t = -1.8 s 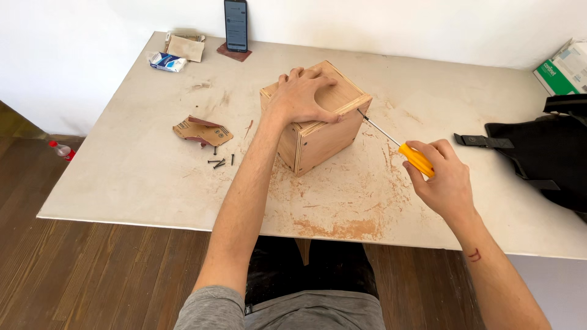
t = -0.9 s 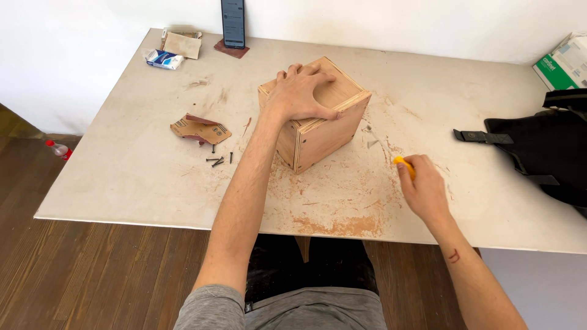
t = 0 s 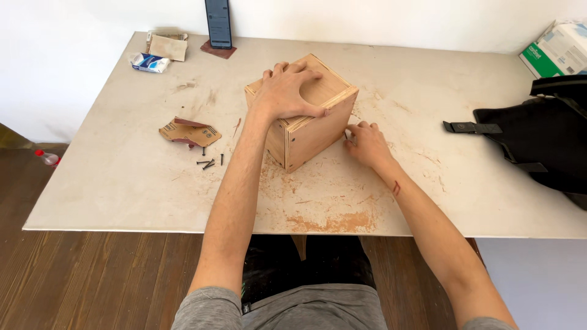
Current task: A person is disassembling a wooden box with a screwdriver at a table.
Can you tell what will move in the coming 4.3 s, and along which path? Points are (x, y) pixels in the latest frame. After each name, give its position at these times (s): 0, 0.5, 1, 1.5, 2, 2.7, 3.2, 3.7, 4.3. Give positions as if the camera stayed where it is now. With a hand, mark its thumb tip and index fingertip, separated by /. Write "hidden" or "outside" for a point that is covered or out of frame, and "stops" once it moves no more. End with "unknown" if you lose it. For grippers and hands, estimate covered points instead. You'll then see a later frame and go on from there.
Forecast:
yellow-handled screwdriver: (382, 166) (381, 172) (381, 172) (367, 167) (363, 164) (358, 171) (383, 156) (371, 170) (369, 170)
black screw: (347, 135) (366, 120) (327, 151) hidden hidden hidden hidden hidden hidden
left hand: (326, 113)/(321, 76) (327, 119)/(321, 79) (323, 154)/(335, 138) (212, 175)/(218, 169) (266, 142)/(236, 99) (287, 96)/(277, 92) (315, 77)/(285, 78) (319, 74)/(285, 75) (318, 73)/(285, 75)
right hand: (348, 141)/(345, 131) (359, 119)/(356, 115) (326, 153)/(323, 145) (366, 180)/(369, 159) (368, 172)/(369, 157) (360, 179)/(357, 163) (382, 161)/(379, 143) (373, 174)/(365, 158) (373, 173)/(365, 157)

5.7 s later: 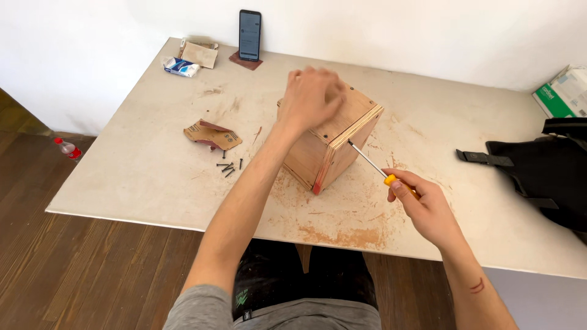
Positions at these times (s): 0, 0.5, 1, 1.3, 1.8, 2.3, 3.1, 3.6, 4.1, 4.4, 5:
yellow-handled screwdriver: (389, 179) (397, 173) (407, 168) (399, 168) stops
left hand: (341, 98)/(341, 90) (351, 149)/(358, 124) (353, 150)/(352, 129) (355, 144)/(353, 122) (352, 145)/(352, 122) (352, 145)/(352, 123) (351, 144)/(351, 120) (351, 144)/(350, 121) (350, 145)/(350, 121) (350, 143)/(349, 121) (349, 138)/(347, 122)
right hand: (397, 184)/(384, 173) (400, 184)/(393, 165) (417, 176)/(422, 164) (416, 182)/(425, 168) (410, 179)/(428, 162) (416, 175)/(410, 161) (414, 172)/(409, 164) (405, 180)/(414, 158) (413, 174)/(406, 169) (415, 174)/(405, 169) (402, 176)/(407, 162)

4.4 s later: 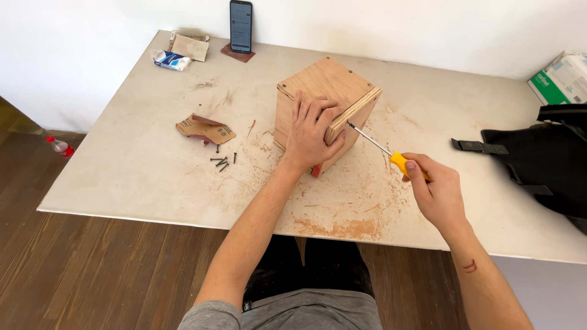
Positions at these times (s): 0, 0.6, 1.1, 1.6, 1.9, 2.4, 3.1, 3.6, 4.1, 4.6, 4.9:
left hand: (345, 132)/(344, 109) (344, 127)/(341, 111) (342, 122)/(341, 106) stops
right hand: (411, 162)/(401, 157) (398, 164)/(402, 150) (410, 155)/(405, 147) (397, 158)/(410, 147) (394, 161)/(404, 150) (400, 159)/(404, 149) (410, 154)/(401, 156) (394, 163)/(401, 149) (410, 157)/(398, 159) (403, 160)/(408, 152) (405, 159)/(403, 151)

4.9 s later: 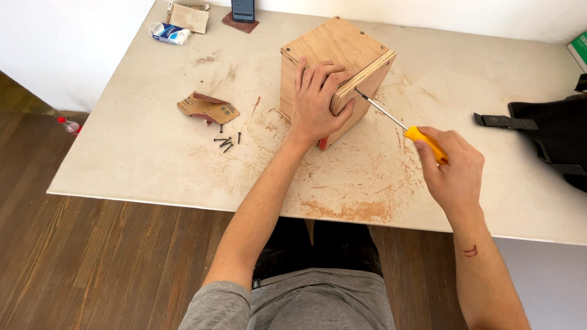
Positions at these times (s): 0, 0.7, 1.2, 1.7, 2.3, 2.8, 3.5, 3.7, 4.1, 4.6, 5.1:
yellow-handled screwdriver: (409, 132) (409, 127) (408, 128) (407, 133) (397, 150) (384, 157) (382, 158) (382, 156) (398, 151) (424, 102) (425, 99)
black screw: (358, 91) (359, 86) (358, 85) (361, 89) (365, 91) (354, 147) (231, 142) hidden hidden hidden hidden
left hand: (354, 97)/(351, 76) (353, 92)/(351, 71) (353, 93)/(350, 71) (354, 91)/(362, 75) (360, 88)/(365, 86) (350, 145)/(347, 147) (220, 140)/(232, 136) (274, 120)/(277, 113) (353, 100)/(349, 61) (347, 101)/(353, 67) (348, 101)/(353, 68)
right hand: (420, 139)/(419, 131) (421, 136)/(426, 121) (410, 143)/(425, 123) (409, 145)/(419, 129) (398, 158)/(404, 152) (387, 169)/(397, 157) (387, 178)/(392, 161) (390, 175)/(394, 159) (407, 164)/(406, 153) (431, 113)/(435, 102) (435, 110)/(437, 99)

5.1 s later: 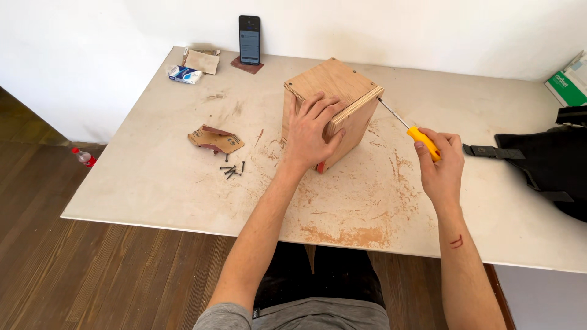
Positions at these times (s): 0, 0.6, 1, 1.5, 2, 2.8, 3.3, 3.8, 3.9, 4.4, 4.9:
plywood box: (331, 113) (332, 113) (332, 112) (331, 113) (332, 116) (331, 125) stops
yellow-handled screwdriver: (412, 131) (416, 126) (416, 125) (418, 126) (419, 133) (419, 147) (416, 150) (421, 145) stops
black screw: (379, 98) (379, 98) (379, 97) (380, 98) (380, 104) (379, 116) stops
left hand: (343, 133)/(347, 105) (343, 133)/(347, 106) (344, 131)/(346, 106) (345, 133)/(344, 111) (336, 135)/(338, 116) (326, 93)/(315, 76) (360, 126)/(360, 105) (346, 133)/(370, 113) (347, 132)/(370, 111) (349, 131)/(372, 111) (350, 128)/(371, 109)
right hand: (422, 141)/(423, 131) (422, 131)/(422, 124) (430, 125)/(423, 125) (437, 124)/(426, 138) (439, 135)/(429, 137) (435, 151)/(428, 148) (435, 152)/(426, 151) (436, 148)/(430, 150) (428, 151)/(428, 143) (427, 156)/(426, 149) (423, 155)/(428, 141)

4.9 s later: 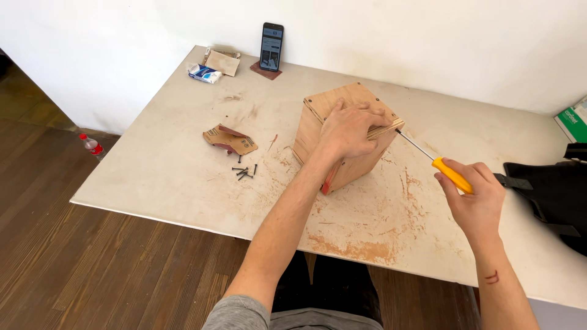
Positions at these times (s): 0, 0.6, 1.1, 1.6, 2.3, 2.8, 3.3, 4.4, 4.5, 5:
right hand: (439, 173)/(445, 161) (452, 164)/(439, 172) (460, 164)/(440, 167) (456, 167)/(442, 172) (440, 176)/(446, 164) (440, 181)/(444, 167) (443, 177)/(446, 166) (447, 175)/(443, 171) stops

